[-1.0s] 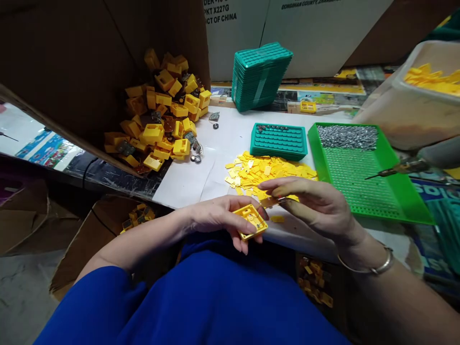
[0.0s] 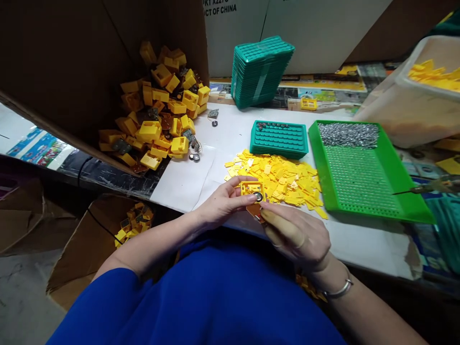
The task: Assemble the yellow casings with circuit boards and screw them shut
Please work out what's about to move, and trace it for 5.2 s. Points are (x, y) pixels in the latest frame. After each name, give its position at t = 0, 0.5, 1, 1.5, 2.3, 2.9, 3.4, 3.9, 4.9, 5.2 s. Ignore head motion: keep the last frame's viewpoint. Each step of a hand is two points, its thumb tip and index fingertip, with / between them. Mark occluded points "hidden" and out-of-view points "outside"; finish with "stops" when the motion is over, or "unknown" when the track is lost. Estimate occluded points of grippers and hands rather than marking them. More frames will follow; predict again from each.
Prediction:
yellow plastic casing: (252, 192) (248, 195) (247, 201) (252, 194) (251, 193) (251, 196) (250, 196) (253, 196) (276, 208) (307, 219)
small wired circuit board: (256, 211) (255, 210) (251, 201) (259, 192) (256, 208) (255, 204) (252, 197) (255, 197) (277, 208) (307, 219)
grey electric screwdriver: (446, 185) (446, 185) (446, 185) (446, 185) (446, 185) (446, 185) (446, 185) (446, 185) outside outside
left hand: (261, 198)/(258, 183) (259, 202)/(258, 187) (247, 200)/(259, 190) (261, 213)/(259, 187) (258, 201)/(258, 187) (257, 202)/(261, 190) (250, 196)/(260, 185) (256, 201)/(264, 184) (277, 208)/(285, 200) (311, 219)/(316, 211)
right hand: (266, 219)/(259, 215) (260, 216)/(248, 210) (256, 199)/(246, 191) (262, 190)/(263, 187) (266, 218)/(262, 220) (261, 211)/(253, 208) (258, 192)/(254, 191) (259, 193)/(258, 191) (459, 106)/(452, 102) outside

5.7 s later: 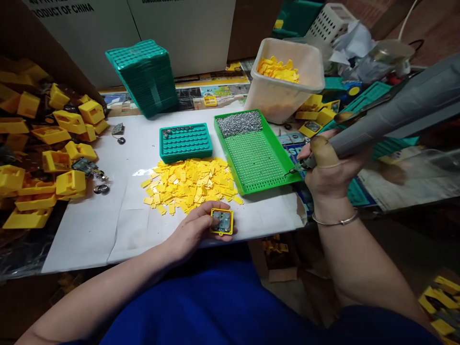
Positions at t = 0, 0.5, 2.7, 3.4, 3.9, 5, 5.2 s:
yellow plastic casing: (221, 221) (221, 222) (173, 210) (150, 223) (154, 226) (145, 227) (147, 223)
grey electric screwdriver: (392, 113) (396, 111) (282, 134) stops
silver button battery: hidden hidden hidden hidden (147, 221) (159, 224) (161, 221)
left hand: (222, 221)/(228, 210) (221, 222)/(227, 210) (177, 207)/(176, 202) (147, 236)/(157, 209) (164, 238)/(158, 210) (154, 238)/(151, 215) (156, 233)/(153, 211)
right hand: (307, 137)/(319, 146) (305, 138)/(317, 146) (202, 163)/(206, 157) (180, 136)/(179, 140) (154, 218)/(155, 219) (163, 224)/(151, 220) (161, 223)/(152, 214)

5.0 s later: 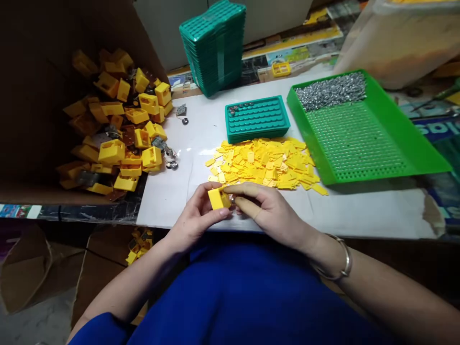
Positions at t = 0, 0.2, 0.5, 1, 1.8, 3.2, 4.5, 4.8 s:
yellow plastic casing: (218, 198) (220, 194) (218, 193) (204, 194) (190, 181) (217, 195) (231, 205) (233, 198)
silver button battery: (231, 197) (231, 195) (230, 194) (225, 193) (204, 180) hidden hidden hidden
left hand: (231, 210)/(222, 188) (231, 205)/(222, 185) (228, 203)/(220, 183) (213, 202)/(208, 183) (200, 189)/(194, 175) (228, 202)/(222, 181) (234, 198)/(234, 191) (236, 201)/(232, 185)
right hand: (234, 198)/(221, 193) (232, 197)/(220, 188) (230, 196)/(219, 189) (227, 196)/(221, 188) (227, 196)/(215, 198) (222, 192)/(224, 200) (238, 109)/(242, 100) (239, 105)/(243, 98)

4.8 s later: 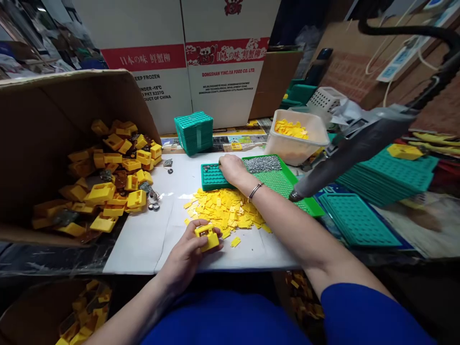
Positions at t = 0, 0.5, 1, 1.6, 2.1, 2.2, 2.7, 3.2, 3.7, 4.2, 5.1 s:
yellow plastic casing: (207, 237) (210, 226) (211, 234) (205, 235) (195, 247) (182, 248) (174, 243) (204, 243) (221, 240) (226, 243) (230, 243)
grey electric screwdriver: (356, 146) (356, 146) (356, 146) (356, 146) (356, 146) (356, 146) (356, 146) (356, 146) (356, 146) (356, 146) (314, 130)
flat yellow battery cover: hidden hidden hidden hidden hidden hidden (192, 220) (213, 237) (222, 240) (226, 240) (231, 238)
left hand: (209, 238)/(207, 226) (218, 233)/(208, 214) (222, 242)/(211, 220) (217, 244)/(208, 224) (198, 248)/(200, 236) (185, 242)/(190, 237) (174, 236)/(176, 231) (209, 237)/(213, 233) (227, 244)/(228, 231) (229, 246)/(232, 234) (242, 238)/(235, 234)
right hand: (214, 166)/(217, 162) (212, 217)/(212, 222) (218, 227)/(216, 229) (211, 231)/(211, 234) (198, 236)/(203, 233) (197, 224)/(198, 228) (192, 221)/(193, 222) (223, 247)/(211, 251) (227, 239)/(222, 229) (226, 239)/(222, 235) (295, 144)/(287, 140)

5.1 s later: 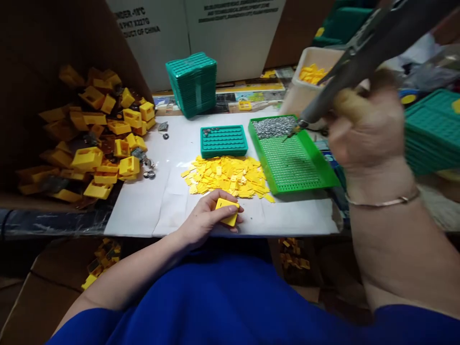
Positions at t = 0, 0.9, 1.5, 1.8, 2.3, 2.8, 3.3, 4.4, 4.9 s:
yellow plastic casing: (227, 212) (240, 210) (239, 209) (239, 209) (238, 211) (240, 209) (239, 209) (131, 226) hidden
grey electric screwdriver: (370, 53) (416, 108) (410, 108) (402, 113) (407, 115) (367, 141) (316, 175) (285, 173) (285, 173)
flat yellow battery cover: (229, 207) (242, 206) (241, 205) (240, 204) (239, 206) (240, 204) (239, 204) (130, 220) hidden
left hand: (241, 207)/(234, 203) (254, 204)/(247, 205) (253, 204)/(246, 204) (252, 203)/(245, 204) (252, 204)/(244, 204) (247, 206)/(244, 201) (246, 206)/(246, 201) (139, 223)/(142, 218) (114, 198)/(124, 186)
right hand: (330, 84)/(317, 80) (321, 141)/(288, 150) (316, 144)/(303, 139) (316, 146)/(314, 145) (309, 147)/(311, 158) unknown

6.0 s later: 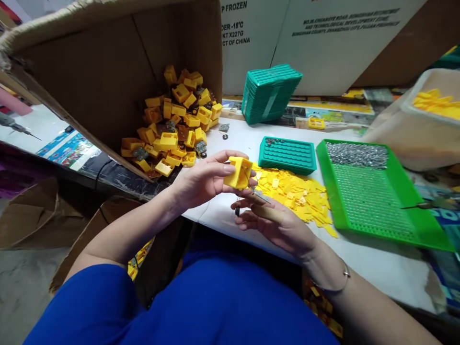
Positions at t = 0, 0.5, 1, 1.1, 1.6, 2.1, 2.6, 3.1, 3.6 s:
yellow plastic casing: (239, 172) (235, 200) (240, 213) (240, 216) (247, 217) (264, 216) (262, 203) (268, 220) (267, 204)
small wired circuit board: (257, 198) (263, 197) (256, 202) (256, 201) (251, 199) (275, 202) (279, 193) (289, 210) (277, 223)
left hand: (237, 172)/(247, 161) (243, 215)/(250, 185) (242, 240)/(252, 224) (237, 237)/(248, 209) (245, 229)/(247, 210) (270, 233)/(265, 209) (276, 217)/(260, 197) (274, 231)/(272, 209) (276, 216)/(270, 195)
right hand: (251, 205)/(234, 196) (283, 199)/(275, 192) (281, 242)/(269, 234) (281, 238)/(269, 228) (273, 220)/(270, 221) (276, 223)/(267, 223) (279, 219)/(263, 215) (287, 217)/(292, 209) (286, 230)/(283, 228)

